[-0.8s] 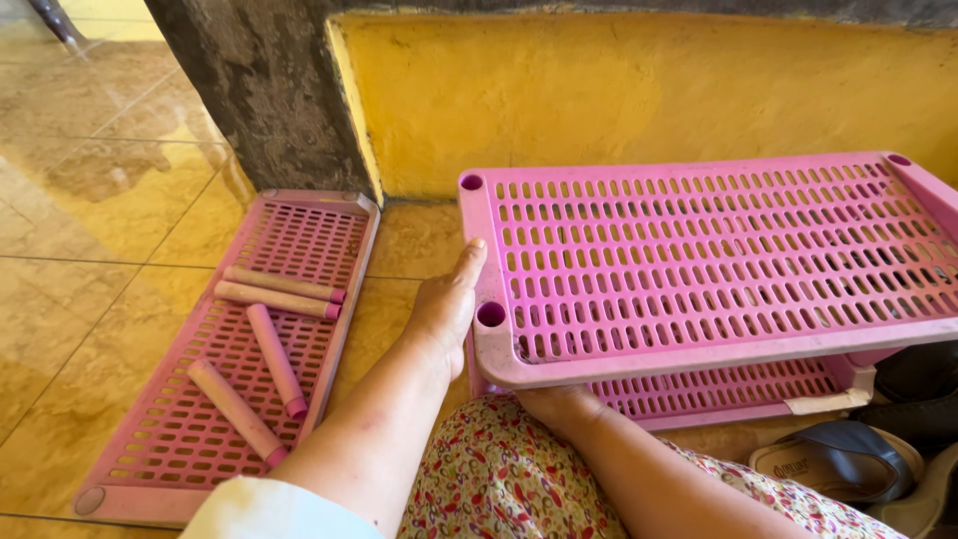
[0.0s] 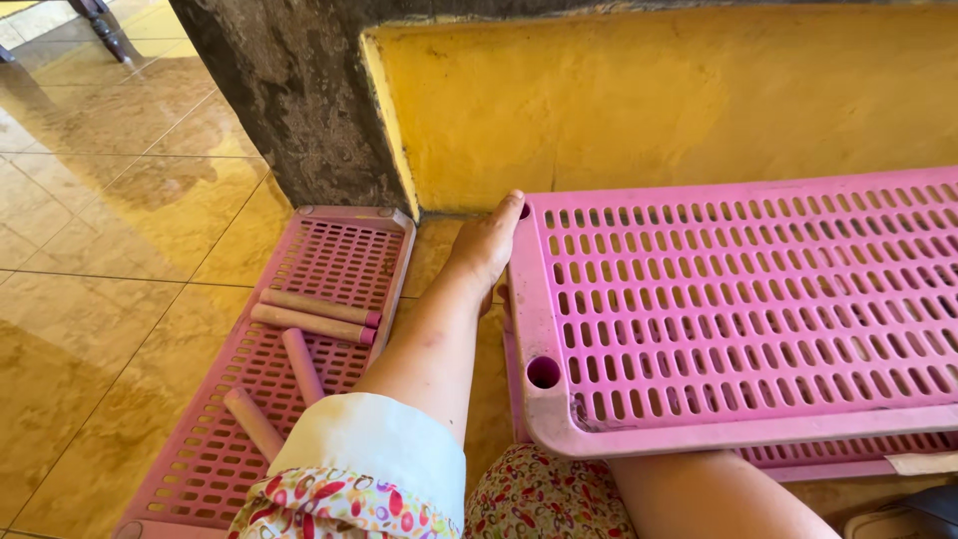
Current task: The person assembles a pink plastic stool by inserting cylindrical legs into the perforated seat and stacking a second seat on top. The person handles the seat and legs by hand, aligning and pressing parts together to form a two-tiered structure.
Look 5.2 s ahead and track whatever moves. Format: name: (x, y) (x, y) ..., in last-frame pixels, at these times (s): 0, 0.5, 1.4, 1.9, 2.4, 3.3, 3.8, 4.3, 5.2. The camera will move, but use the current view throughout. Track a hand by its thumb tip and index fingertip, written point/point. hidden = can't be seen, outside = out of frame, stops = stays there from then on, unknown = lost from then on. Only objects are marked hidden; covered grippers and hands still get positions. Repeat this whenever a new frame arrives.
left hand: (516, 196)/(518, 231) (516, 197)/(509, 232) (518, 194)/(519, 231) (509, 182)/(525, 206) (497, 179)/(529, 186) (501, 196)/(519, 215) (499, 195)/(519, 221) (506, 200)/(529, 221) (501, 198)/(518, 221)
right hand: (564, 253)/(562, 239) (566, 253)/(565, 239) (586, 314)/(583, 293) (535, 364)/(530, 332) (541, 387)/(537, 355) (534, 373)/(529, 341) (529, 367)/(525, 335) (530, 370)/(524, 337) (552, 426)/(555, 390)

